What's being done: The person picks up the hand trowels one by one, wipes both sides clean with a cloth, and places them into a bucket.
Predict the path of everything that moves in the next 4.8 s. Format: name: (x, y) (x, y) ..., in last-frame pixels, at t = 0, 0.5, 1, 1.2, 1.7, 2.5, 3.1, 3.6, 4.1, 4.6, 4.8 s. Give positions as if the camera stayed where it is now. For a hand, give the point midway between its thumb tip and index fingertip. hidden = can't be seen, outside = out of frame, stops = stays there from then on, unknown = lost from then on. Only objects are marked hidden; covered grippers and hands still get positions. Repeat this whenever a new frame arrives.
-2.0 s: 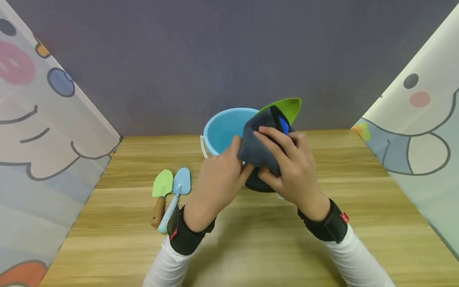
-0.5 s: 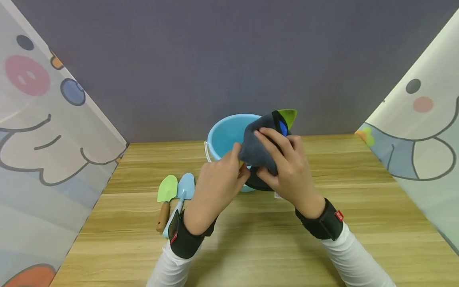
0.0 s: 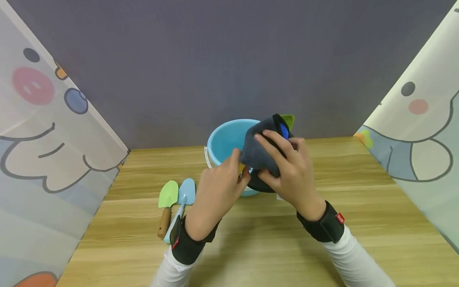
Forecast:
dark gray cleaning cloth: (266, 151) (266, 151) (271, 149) (273, 148) (282, 144) (291, 141) (297, 140) (301, 140) (297, 145) (277, 155) (271, 158)
green trowel with yellow handle: (252, 153) (250, 153) (250, 152) (251, 151) (252, 150) (247, 149) (245, 150) (245, 148) (242, 144) (243, 147) (245, 146)
left hand: (242, 167) (241, 166) (243, 165) (244, 165) (244, 164) (236, 164) (241, 162) (241, 158) (239, 154) (242, 156) (243, 156)
right hand: (261, 151) (262, 150) (268, 148) (271, 147) (278, 143) (289, 137) (299, 137) (304, 138) (299, 144) (278, 159) (271, 162)

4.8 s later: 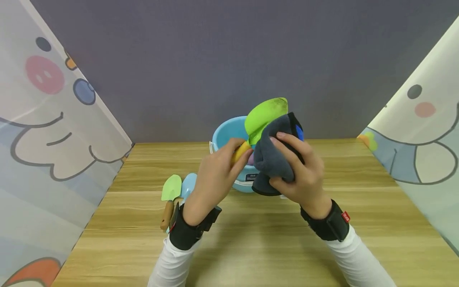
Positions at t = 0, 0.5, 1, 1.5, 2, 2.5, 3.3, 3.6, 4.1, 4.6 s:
dark gray cleaning cloth: (277, 152) (270, 154) (267, 154) (267, 153) (270, 152) (273, 151) (280, 148) (287, 145) (292, 142) (296, 139)
green trowel with yellow handle: (251, 141) (254, 141) (254, 141) (254, 141) (254, 145) (255, 149) (258, 150) stops
right hand: (276, 156) (269, 158) (266, 159) (266, 157) (269, 154) (273, 152) (281, 147) (288, 142) (293, 139) (297, 134)

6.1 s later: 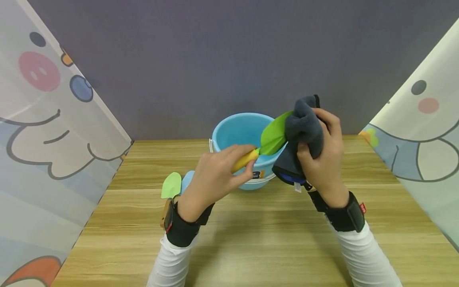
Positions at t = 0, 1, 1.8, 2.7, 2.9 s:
dark gray cleaning cloth: (303, 138) (304, 141) (301, 142) (296, 143) (293, 144)
green trowel with yellow handle: (260, 151) (236, 145) hidden hidden hidden
left hand: (253, 157) (234, 147) (252, 154) (253, 150) (249, 144)
right hand: (306, 128) (307, 130) (303, 131) (300, 132) (296, 133)

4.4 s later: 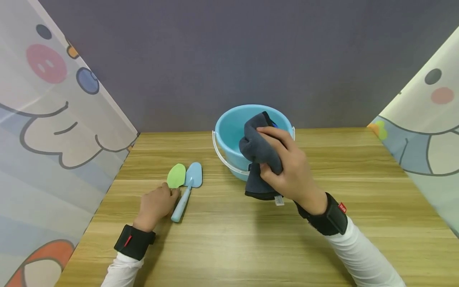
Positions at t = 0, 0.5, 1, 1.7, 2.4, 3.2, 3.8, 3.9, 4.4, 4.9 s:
light green trowel with wooden handle: (173, 188) (173, 188) (171, 187) (169, 180) (168, 170) (174, 163) (188, 153) (191, 151) (214, 141) (240, 134)
left hand: (167, 199) (169, 199) (167, 197) (162, 187) (161, 178) (168, 170) (182, 159) (186, 157) (209, 146) (235, 143)

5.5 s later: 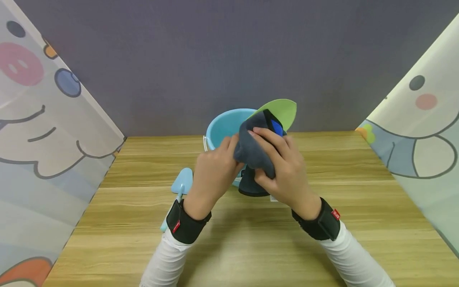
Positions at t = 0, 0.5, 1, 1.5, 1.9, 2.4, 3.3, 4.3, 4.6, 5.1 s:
dark gray cleaning cloth: (258, 151) (257, 150) (255, 151) (254, 152) (256, 151) (262, 147) (267, 145) (276, 139) (280, 136) (281, 134)
light green trowel with wooden handle: (250, 138) (255, 141) (251, 140) (252, 142) (253, 141) (253, 142) (254, 142) (244, 143) stops
right hand: (256, 150) (256, 151) (245, 154) (240, 161) (241, 161) (246, 155) (251, 151) (266, 141) (270, 137) (277, 134)

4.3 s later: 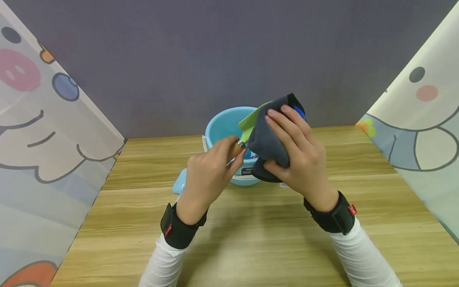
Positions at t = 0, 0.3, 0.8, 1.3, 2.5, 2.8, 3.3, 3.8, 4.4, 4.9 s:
dark gray cleaning cloth: (275, 136) (279, 134) (280, 132) (275, 131) (280, 128) (282, 127) (285, 126) (293, 126) (283, 132) (275, 137)
light green trowel with wooden handle: (243, 142) (243, 141) (241, 141) (237, 140) (235, 139) (235, 139) (234, 138) (232, 137) (229, 141) (233, 143)
left hand: (239, 146) (239, 145) (238, 145) (235, 145) (230, 142) (229, 143) (227, 146) (229, 142) (229, 144) (232, 148)
right hand: (265, 139) (269, 135) (276, 132) (272, 130) (277, 123) (281, 122) (285, 120) (293, 119) (285, 128) (273, 136)

